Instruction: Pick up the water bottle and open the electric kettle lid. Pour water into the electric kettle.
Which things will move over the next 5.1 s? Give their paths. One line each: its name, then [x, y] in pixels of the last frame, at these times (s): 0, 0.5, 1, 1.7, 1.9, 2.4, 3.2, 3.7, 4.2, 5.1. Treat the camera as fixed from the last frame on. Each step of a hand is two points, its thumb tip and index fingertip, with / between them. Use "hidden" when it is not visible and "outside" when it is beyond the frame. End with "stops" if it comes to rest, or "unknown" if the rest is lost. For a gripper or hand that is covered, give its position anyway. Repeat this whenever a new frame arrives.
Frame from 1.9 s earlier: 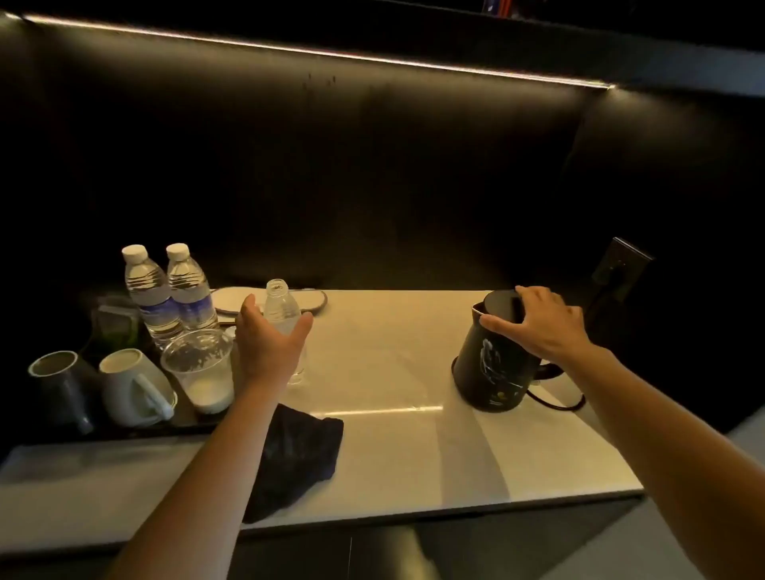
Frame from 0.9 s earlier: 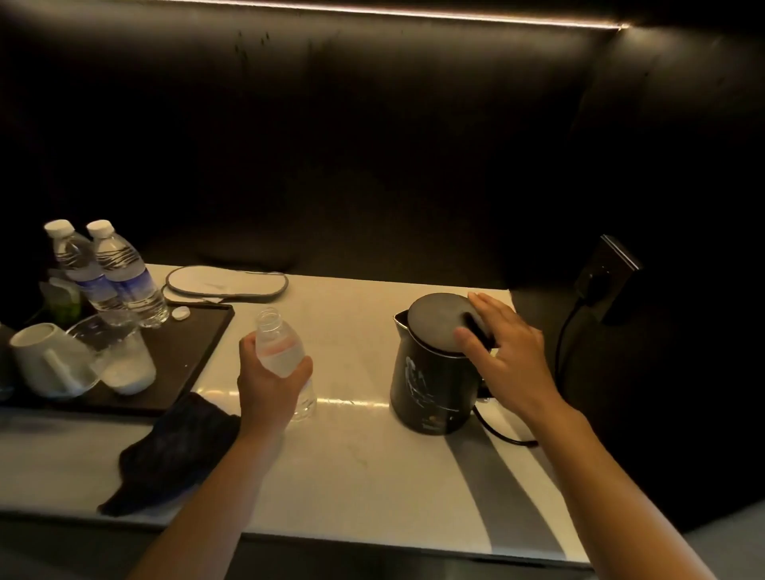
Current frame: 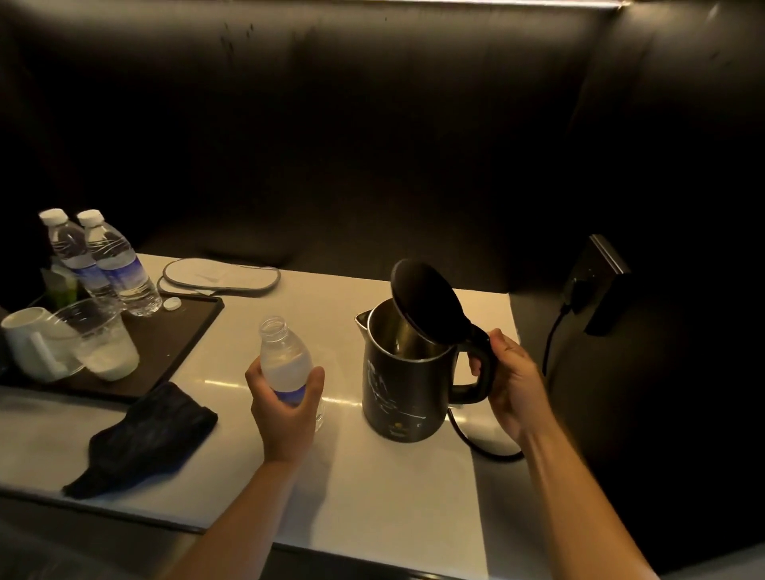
uncapped clear water bottle with blue label: [289, 375] [295, 366] [315, 327] [312, 300] [310, 293] [317, 288] [317, 289] [313, 299] [307, 322] [258, 322]
left hand: [319, 369]/[272, 350] [320, 362]/[286, 341] [334, 340]/[337, 298] [340, 328]/[355, 293] [333, 324]/[351, 289] [335, 318]/[350, 285] [336, 321]/[351, 287] [332, 328]/[347, 293] [332, 336]/[342, 302] [279, 317]/[249, 294]
right hand: [490, 334]/[474, 352] [430, 327]/[455, 285] [470, 316]/[465, 288] [467, 319]/[468, 283] [466, 319]/[468, 283] [467, 316]/[468, 283] [466, 316]/[466, 284] [469, 317]/[466, 284] [468, 316]/[464, 285] [465, 319]/[461, 292]

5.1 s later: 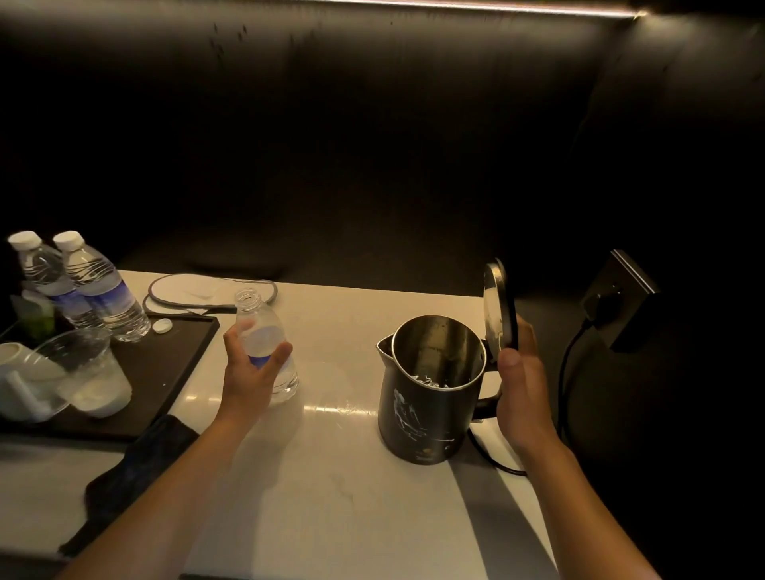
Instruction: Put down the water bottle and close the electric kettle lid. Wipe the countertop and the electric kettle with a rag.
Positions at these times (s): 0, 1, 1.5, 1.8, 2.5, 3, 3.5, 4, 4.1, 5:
black electric kettle with hinged lid: [430, 389] [427, 391] [428, 396] [429, 396] [417, 398] [424, 393] stops
dark cloth rag: [129, 472] [129, 472] [129, 472] [122, 499] [140, 503] [327, 417] [371, 411] [355, 390] [370, 395] [370, 366]
left hand: [289, 343]/[253, 318] [391, 360]/[405, 344] [326, 410]/[326, 387] [207, 456]/[198, 446] [194, 484]/[199, 460] [376, 386]/[362, 345] [386, 406]/[381, 377] [411, 391]/[386, 356] [392, 393]/[384, 362] [382, 335]/[419, 344]
right hand: [499, 347]/[485, 313] [419, 361]/[441, 306] [420, 363]/[444, 310] [427, 356]/[446, 311] [421, 352]/[453, 319] [425, 344]/[458, 320] [435, 344]/[460, 320] [440, 344]/[464, 317] [440, 343]/[464, 317] [451, 342]/[457, 311]

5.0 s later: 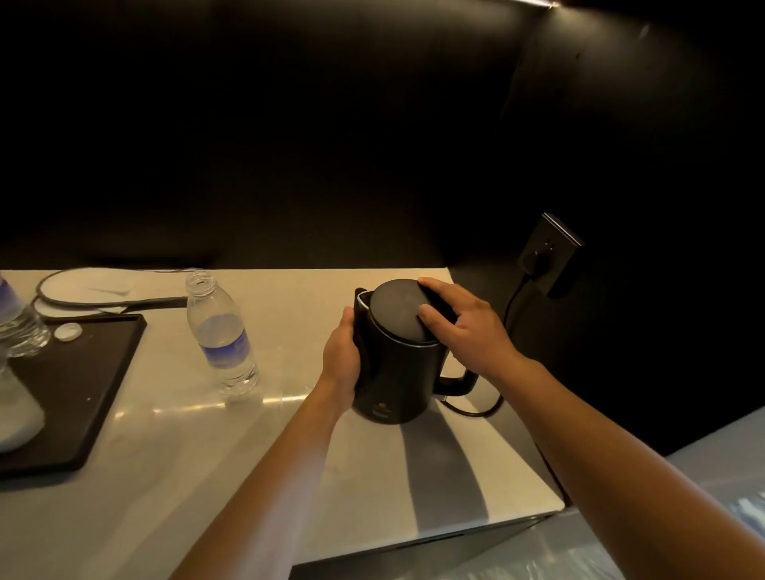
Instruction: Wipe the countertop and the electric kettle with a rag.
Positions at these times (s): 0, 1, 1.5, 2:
dark cloth rag: [359, 335] [351, 344] [356, 350] [363, 391]
left hand: [351, 308]/[386, 313] [385, 304]/[393, 328] [354, 329]/[382, 332] [350, 384]/[361, 370]
right hand: [422, 305]/[422, 276] [420, 299]/[420, 282] [430, 292]/[423, 281] [439, 295]/[433, 283]

